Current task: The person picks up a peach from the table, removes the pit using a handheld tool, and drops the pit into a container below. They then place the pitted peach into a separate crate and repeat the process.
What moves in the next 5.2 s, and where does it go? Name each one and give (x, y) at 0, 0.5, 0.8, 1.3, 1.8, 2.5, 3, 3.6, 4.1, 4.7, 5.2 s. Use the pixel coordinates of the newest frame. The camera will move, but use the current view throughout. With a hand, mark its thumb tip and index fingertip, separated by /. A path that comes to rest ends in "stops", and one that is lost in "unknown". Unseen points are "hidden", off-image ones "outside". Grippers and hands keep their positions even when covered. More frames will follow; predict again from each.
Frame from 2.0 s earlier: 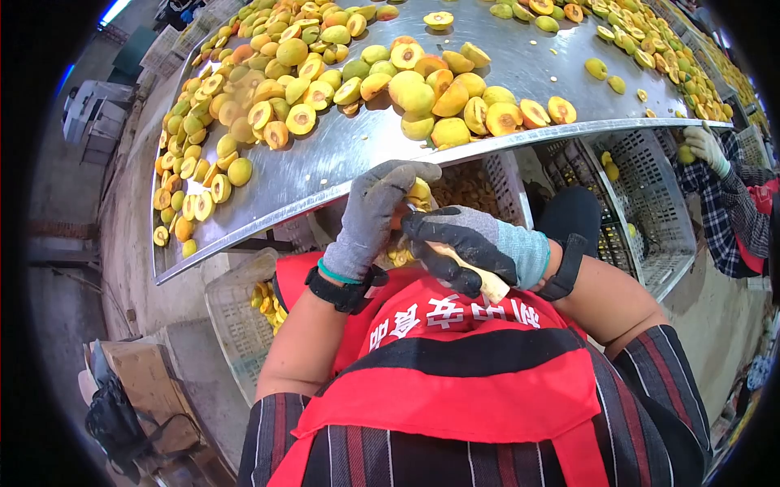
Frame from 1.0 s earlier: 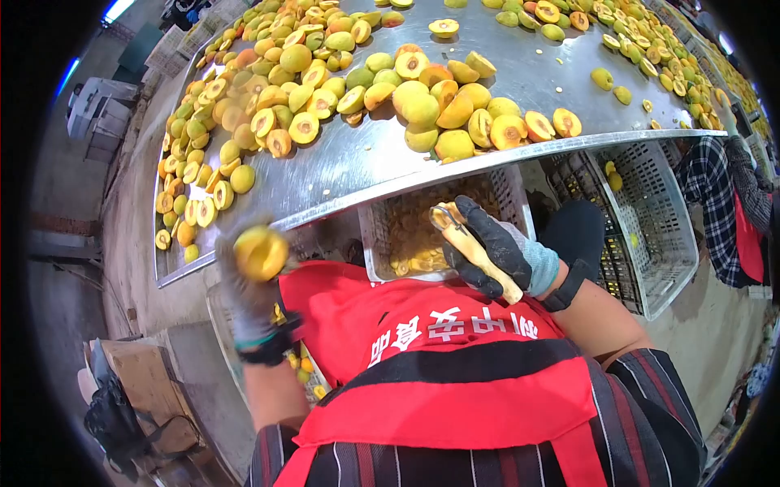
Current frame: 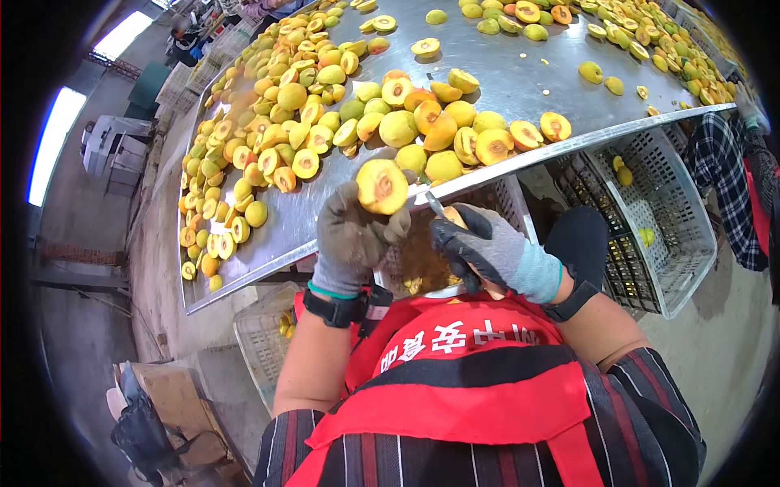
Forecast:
pitting tool with wooden handle: (463, 239) (433, 258) (425, 256) (447, 293) (466, 270) (490, 250) (479, 247) (442, 239) (431, 255) (435, 259) (429, 267)
yellow peach half: (381, 186) (389, 226) (398, 232) (407, 234) (376, 221) hidden hidden hidden hidden hidden hidden
yellow peach half: (399, 128) (399, 128) (399, 128) (399, 128) (399, 128) (404, 123) (372, 184) (402, 227) (406, 238) (415, 234) (413, 236)
left hand: (350, 181)/(397, 160) (369, 227)/(392, 186) (374, 209)/(405, 198) (383, 207)/(427, 204) (336, 198)/(384, 185) (417, 140)/(400, 114) (331, 167)/(391, 160) (387, 217)/(409, 195) (387, 210)/(411, 202) (402, 219)/(412, 202) (431, 228)/(438, 223)
right hand: (439, 229)/(433, 239) (407, 246)/(407, 258) (402, 258)/(412, 264) (412, 263)/(422, 303) (459, 229)/(449, 269) (483, 216)/(473, 249) (459, 225)/(453, 245) (423, 247)/(430, 240) (412, 267)/(420, 265) (417, 283)/(420, 263) (411, 289)/(413, 285)

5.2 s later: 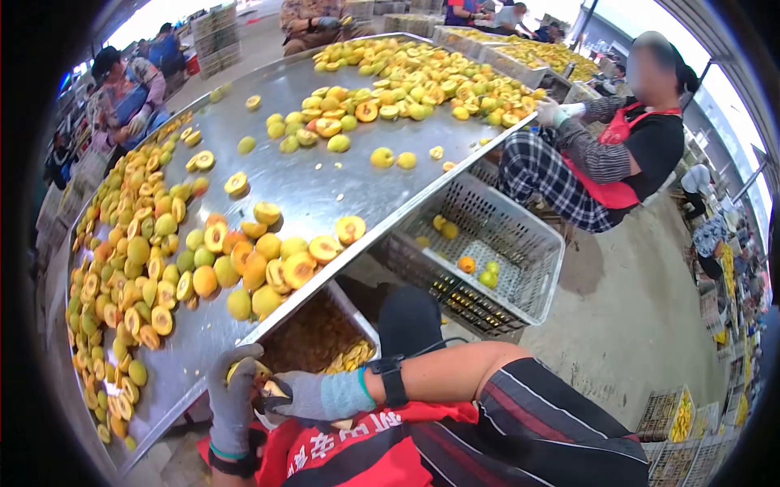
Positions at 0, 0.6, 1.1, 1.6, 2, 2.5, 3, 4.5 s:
pitting tool with wooden handle: (277, 390) (276, 391) (280, 393) (298, 407) (294, 416) (292, 395) (297, 376) (267, 366)
yellow peach half: (247, 371) (248, 377) (256, 376) (241, 366) (234, 371) (211, 369) (198, 368) hidden
yellow-green peach half: (240, 304) (240, 304) (240, 304) (240, 304) (240, 304) (240, 304) (240, 304) (236, 370)
left hand: (257, 362)/(264, 355) (241, 371)/(235, 352) (262, 362)/(269, 361) (230, 370)/(232, 338) (211, 378)/(227, 341) (172, 371)/(196, 341) (182, 373)/(185, 348) (209, 364)/(238, 343)
right hand: (270, 412)/(273, 408) (266, 408)/(279, 414) (275, 411)/(281, 405) (255, 391)/(268, 412) (249, 396)/(275, 417) (272, 381)/(287, 404) (276, 361)/(288, 383) (254, 380)/(260, 368)

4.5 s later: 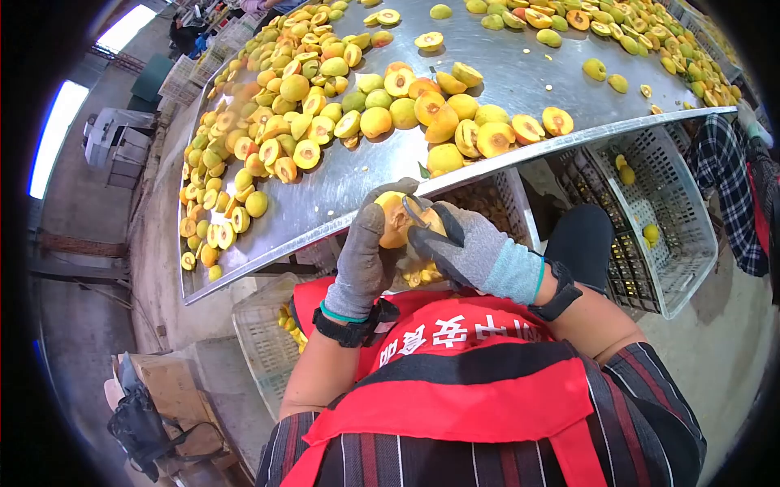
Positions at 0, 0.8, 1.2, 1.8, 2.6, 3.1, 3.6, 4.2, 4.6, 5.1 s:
pitting tool with wooden handle: (435, 226) (426, 258) (457, 279) (467, 258) (503, 252) (501, 244) (496, 248) (449, 229) (441, 240) (437, 236)
yellow-green peach half: (394, 219) (416, 232) (417, 224) (377, 211) hidden hidden hidden hidden hidden hidden
yellow-orange peach half: (445, 159) (445, 159) (445, 159) (445, 159) (454, 155) (435, 159) (396, 159) (414, 211) (423, 216) (417, 210)
left hand: (366, 203)/(410, 189) (399, 207)/(424, 208) (399, 202)/(426, 192) (323, 197)/(372, 182) (456, 164)/(448, 141) (436, 166)/(418, 137) (379, 142)/(404, 137) (395, 200)/(417, 176) (405, 195)/(426, 189) (413, 187)/(426, 181)
right hand: (413, 238)/(421, 227) (406, 279)/(416, 266) (421, 253)/(425, 286) (457, 219)/(452, 256) (491, 217)/(484, 247) (490, 210)/(482, 237) (486, 214)/(475, 241) (431, 236)/(437, 237) (423, 256)/(426, 230) (420, 251)/(428, 240)

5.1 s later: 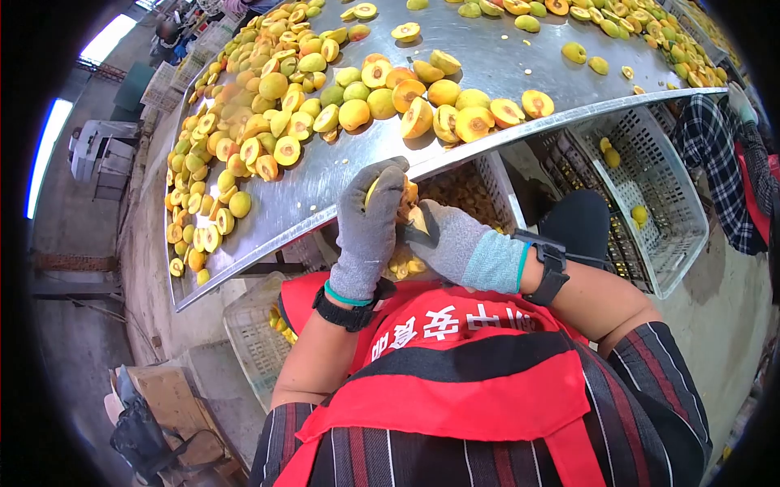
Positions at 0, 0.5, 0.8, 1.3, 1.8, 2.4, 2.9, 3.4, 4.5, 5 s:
pitting tool with wooden handle: (418, 223) (456, 259) (456, 255) (447, 247) (471, 236) (481, 231) (470, 208) (444, 210) (443, 227) (438, 250)
yellow-orange peach half: (396, 197) (412, 202) (411, 195) (406, 189) (265, 249) hidden hidden hidden hidden hidden
orange peach half: (417, 118) (417, 118) (417, 118) (417, 118) (417, 118) (421, 112) (422, 169) (397, 195) (388, 208) (395, 212)
left hand: (389, 173)/(404, 167) (407, 180)/(428, 183) (402, 174)/(421, 169) (394, 176)/(419, 158) (258, 238)/(261, 223) (429, 125)/(417, 92) (388, 169)/(394, 139) (357, 189)/(397, 167) (378, 206)/(387, 172) (369, 198)/(388, 171)
right hand: (402, 239)/(410, 228) (419, 226)/(423, 258) (419, 218)/(427, 250) (429, 209)/(420, 240) (457, 199)/(449, 234) (469, 196)/(460, 228) (466, 156)/(442, 174) (424, 212)/(435, 217) (417, 233)/(429, 238) (409, 236)/(414, 247)

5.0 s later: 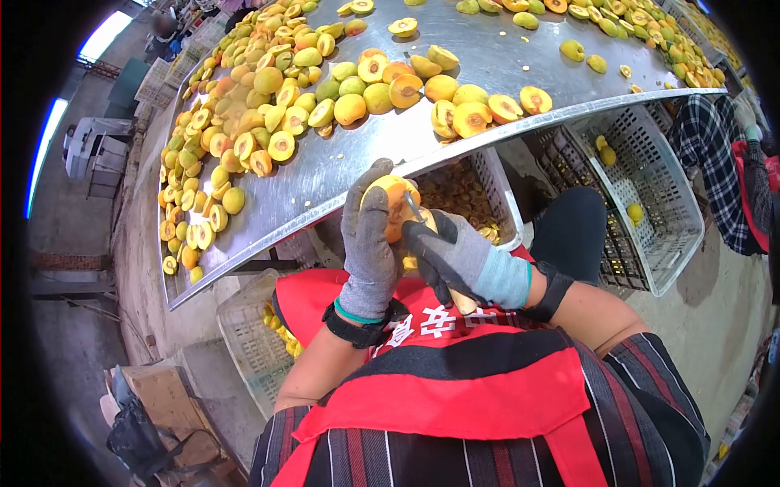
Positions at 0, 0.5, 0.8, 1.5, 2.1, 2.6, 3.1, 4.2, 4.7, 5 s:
pitting tool with wooden handle: (436, 246) (428, 251) (453, 257) (464, 238) (472, 229) (452, 225) (430, 220) (441, 276) (439, 264) (442, 245)
orange peach half: (392, 207) (411, 212) (413, 202) (240, 272) hidden hidden hidden hidden hidden hidden
orange peach half: (350, 108) (350, 108) (350, 108) (350, 108) (353, 112) (344, 159) (387, 196) (409, 206) (403, 203) (353, 196)
left hand: (367, 193)/(386, 166) (412, 196)/(425, 189) (394, 185)/(419, 170) (246, 265)/(241, 253) (367, 130)/(361, 104) (314, 135)/(354, 131) (363, 174)/(389, 155) (380, 185)/(416, 174) (359, 178)/(405, 161) (299, 183)/(345, 156)
right hand: (407, 232)/(412, 243) (405, 265)/(412, 277) (418, 225)/(424, 260) (450, 208)/(449, 241) (457, 200)/(450, 225) (428, 206)/(427, 219) (408, 212)/(404, 224) (404, 248)/(411, 273) (409, 223)/(411, 266) (430, 204)/(421, 242)

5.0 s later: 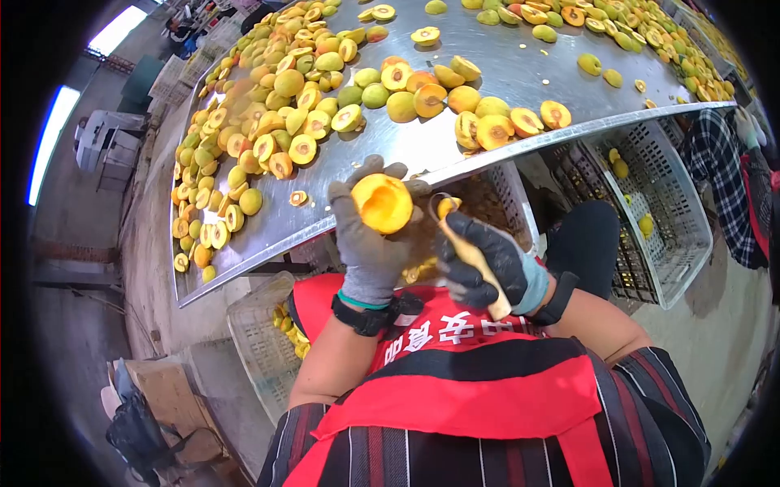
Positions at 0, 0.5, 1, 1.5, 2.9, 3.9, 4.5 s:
pitting tool with wooden handle: (470, 256) (488, 245) (516, 222) (469, 220) (451, 233) (487, 276) (482, 270)
yellow peach half: (495, 131) (495, 131) (440, 119) (421, 195) (434, 203) (450, 214) (397, 197)
left hand: (330, 189)/(376, 163) (341, 198)/(319, 166) (443, 122)/(436, 113) (402, 190)/(420, 169) (422, 201)/(423, 176) (436, 184)/(456, 190) (340, 183)/(388, 166)
right hand: (459, 215)/(450, 252) (473, 210)/(469, 240) (510, 190)/(492, 210) (444, 220)/(443, 225) (429, 245)/(431, 241) (449, 246)/(455, 275) (464, 231)/(467, 272)

